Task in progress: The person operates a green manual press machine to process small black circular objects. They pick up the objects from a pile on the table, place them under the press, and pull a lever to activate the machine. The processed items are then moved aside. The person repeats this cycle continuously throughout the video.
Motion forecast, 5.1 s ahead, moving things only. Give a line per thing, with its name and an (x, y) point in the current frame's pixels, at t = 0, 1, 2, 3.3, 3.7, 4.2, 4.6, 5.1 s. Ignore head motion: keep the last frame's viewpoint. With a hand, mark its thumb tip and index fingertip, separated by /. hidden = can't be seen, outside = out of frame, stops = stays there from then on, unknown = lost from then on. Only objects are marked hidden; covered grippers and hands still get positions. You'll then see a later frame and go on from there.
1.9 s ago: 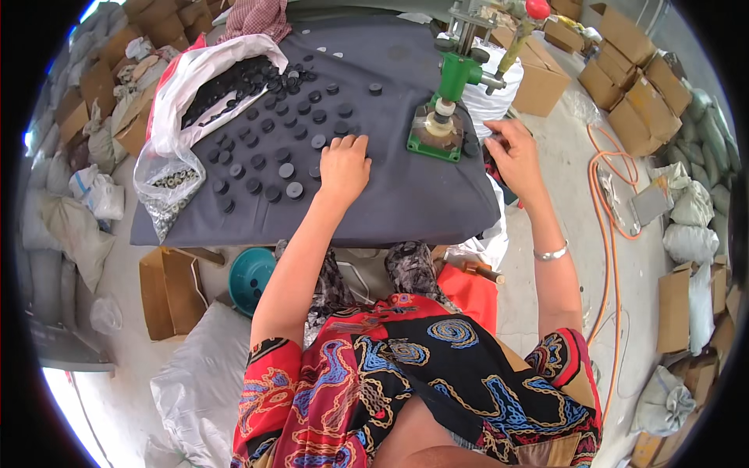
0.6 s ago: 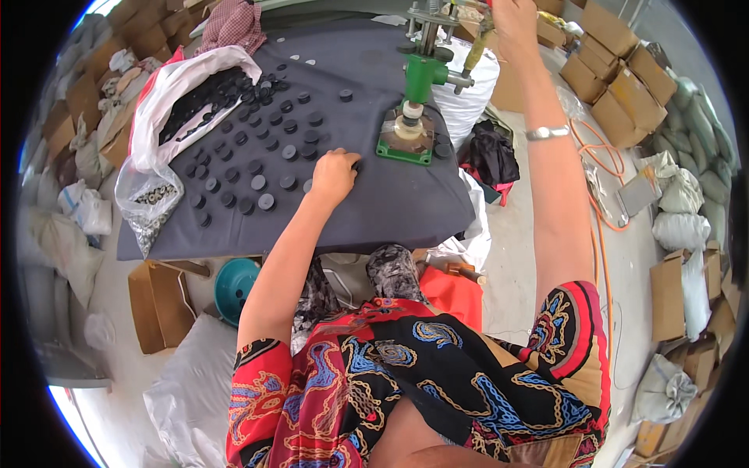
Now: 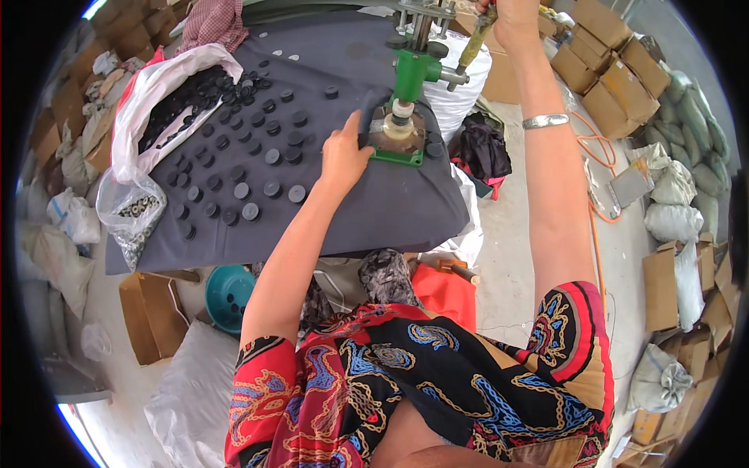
press lever with red knob: (475, 41) (478, 44) (474, 66) (479, 42) (479, 55) (459, 118) (467, 62) (481, 43)
black round cap: (363, 139) (396, 120) hidden hidden hidden hidden hidden hidden
black round cap: (297, 193) (297, 193) (298, 191) (398, 121) (397, 120) hidden hidden hidden
black round cap: (293, 156) (293, 156) (293, 156) (293, 156) (293, 156) (293, 156) (304, 157) (318, 158)
left hand: (368, 152)/(355, 113) (403, 129)/(373, 87) (304, 195)/(299, 177) (403, 130)/(383, 88) (406, 129)/(377, 90) (361, 141)/(353, 113) (298, 163)/(298, 159) (323, 169)/(316, 152)
right hand: outside outside (492, 23)/(490, 36) outside outside/(497, 14) (441, 158)/(451, 162) (484, 17)/(481, 30) outside

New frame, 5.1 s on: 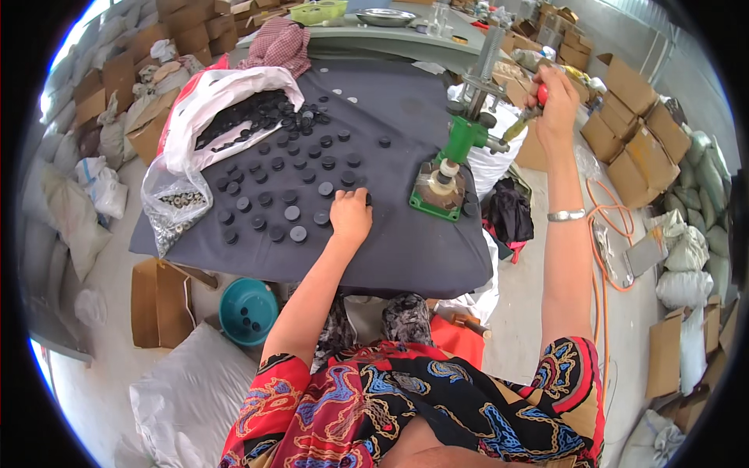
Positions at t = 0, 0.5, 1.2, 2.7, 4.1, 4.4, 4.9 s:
press lever with red knob: (523, 119) (522, 120) (518, 138) (522, 126) (505, 168) (500, 180) (519, 132)
black round cap: (366, 199) (427, 182) (440, 177) hidden hidden hidden hidden
black round cap: (348, 179) (348, 179) (348, 179) (407, 174) (441, 179) hidden hidden
left hand: (367, 210)/(364, 193) (427, 192)/(420, 161) (442, 186)/(432, 154) (408, 183)/(404, 158) (448, 185)/(430, 154) (405, 192)/(403, 170) (331, 197)/(324, 183)
right hand: (543, 68)/(535, 78) (546, 65)/(536, 69) (541, 103)/(532, 117) (546, 80)/(540, 89) (502, 199)/(504, 207) (481, 209)/(489, 214) (539, 87)/(533, 97)

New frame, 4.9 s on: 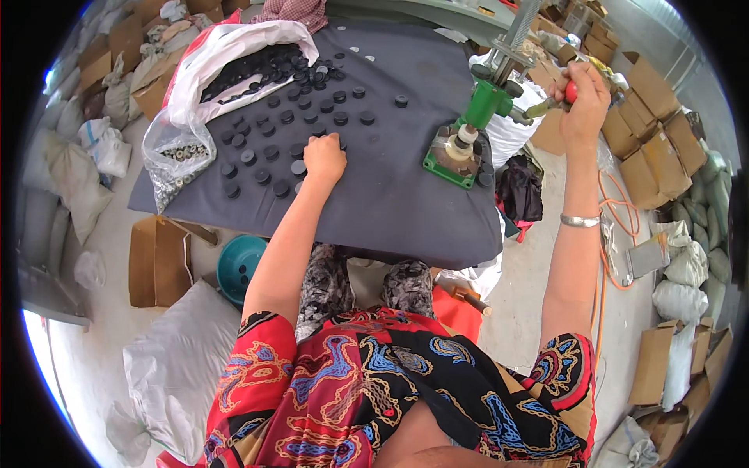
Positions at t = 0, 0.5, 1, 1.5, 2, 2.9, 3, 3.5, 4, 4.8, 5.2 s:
press lever with red knob: (547, 106) (546, 100) (551, 98) (539, 125) (526, 150) (549, 102) (547, 104) (548, 104) (547, 107) (529, 136) (542, 110)
black round cap: (339, 146) (371, 135) (458, 144) (460, 144) hidden hidden hidden hidden hidden hidden hidden
black round cap: (330, 173) (330, 173) (330, 173) (330, 173) (330, 173) (389, 160) (388, 162) (444, 146) (460, 141) hidden hidden
black round cap: (300, 187) (300, 187) (300, 187) (300, 187) (300, 187) (300, 187) (300, 187) (300, 187) (300, 187) (321, 181) (332, 178)
left hand: (340, 154)/(334, 140) (372, 144)/(368, 125) (453, 150)/(451, 116) (461, 151)/(449, 115) (387, 154)/(387, 132) (386, 169)/(387, 147) (387, 170)/(384, 145) (442, 158)/(437, 119) (461, 151)/(446, 111) (345, 169)/(341, 149) (312, 194)/(309, 190)
right hand: (572, 65)/(564, 74) (575, 56)/(567, 61) (580, 50)/(574, 54) (555, 118)/(549, 130) (506, 170)/(515, 179) (572, 59)/(568, 64) (576, 62)/(571, 71) (580, 63)/(575, 77) (578, 69)/(571, 80) (530, 146)/(533, 156) (566, 77)/(561, 84)

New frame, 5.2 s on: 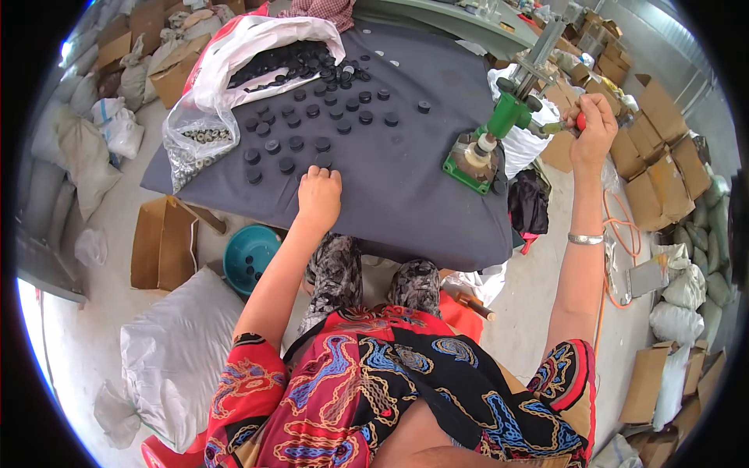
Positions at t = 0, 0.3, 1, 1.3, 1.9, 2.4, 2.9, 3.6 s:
press lever with red knob: (559, 125) (562, 121) (568, 114) (569, 114) (567, 113) (566, 112) (569, 106) (547, 147)
black round cap: (357, 174) (364, 172) (394, 181) (395, 181) (396, 182) (411, 174) (473, 150) (478, 150)
left hand: (333, 188)/(331, 184) (370, 190)/(373, 176) (388, 194)/(391, 174) (385, 194)/(392, 176) (387, 197)/(392, 167) (406, 185)/(404, 147) (467, 161)/(466, 123) (475, 160)/(468, 120)
right hand: (583, 96)/(578, 103) (589, 89)/(583, 96) (605, 73)/(596, 85) (605, 74)/(597, 85) (602, 72)/(594, 84) (600, 70)/(590, 79) (600, 60)/(589, 64) (544, 174)/(542, 178)

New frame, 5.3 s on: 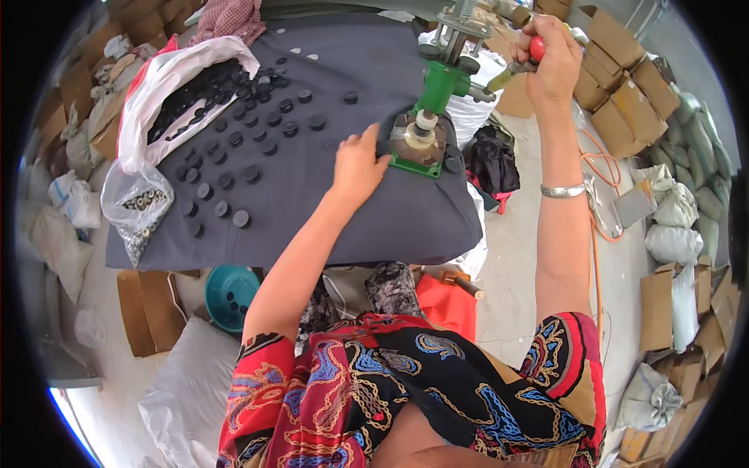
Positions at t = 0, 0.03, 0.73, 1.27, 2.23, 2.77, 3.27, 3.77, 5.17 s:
press lever with red knob: (509, 73) (507, 71) (505, 82) (487, 132) (502, 117) (495, 92) (494, 70) (517, 78) (484, 139)
black round cap: (382, 149) (387, 144) (415, 131) (399, 135) (416, 132) hidden hidden hidden hidden
black round cap: (241, 218) (241, 218) (241, 218) (241, 218) (241, 218) (239, 222) (236, 226) (254, 212) (411, 135)
left hand: (379, 161)/(370, 131) (388, 156)/(379, 125) (421, 137)/(403, 106) (397, 144)/(386, 112) (421, 139)/(393, 102) (258, 183)/(248, 161) (243, 230)/(229, 213) (262, 216)/(250, 202) (413, 139)/(400, 106)
right hand: (541, 22)/(531, 30) (540, 20)/(530, 28) (536, 46)/(526, 59) (465, 167)/(475, 173) (491, 133)/(490, 139) (498, 59)/(493, 72) (517, 20)/(509, 22) (550, 35)/(543, 36) (461, 182)/(469, 187)

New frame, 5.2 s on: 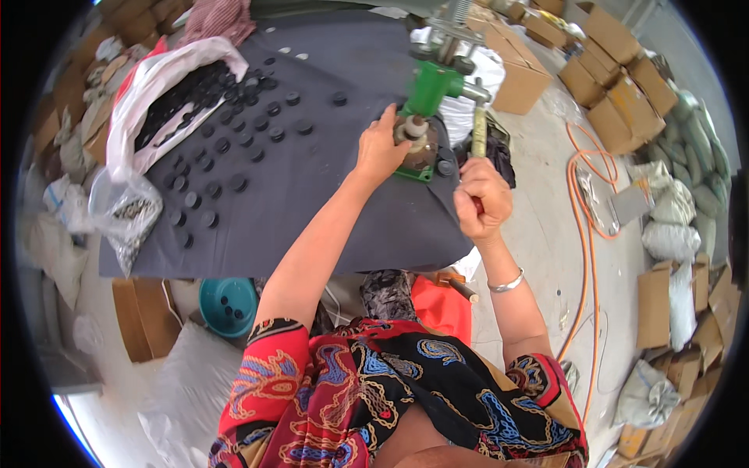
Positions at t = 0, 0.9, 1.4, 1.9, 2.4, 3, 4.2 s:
press lever with red knob: (479, 143) (504, 73) (506, 71) (476, 133) (481, 119) (502, 77) (505, 66)
black round cap: (304, 126) (326, 148) (407, 130) (400, 133) hidden hidden hidden
black round cap: (238, 183) (238, 183) (238, 183) (238, 183) hidden hidden (391, 139)
left hand: (405, 141)/(392, 107) (330, 156)/(323, 135) (408, 142)/(397, 105) (405, 141)/(388, 105) (255, 177)/(245, 161) (282, 205)/(276, 182) (393, 150)/(383, 105)
right hand: (455, 188)/(463, 194) (531, 21)/(521, 34) (537, 20)/(524, 30) (462, 180)/(468, 184) (479, 142)/(487, 150) (533, 28)/(523, 38) (537, 10)/(533, 20)

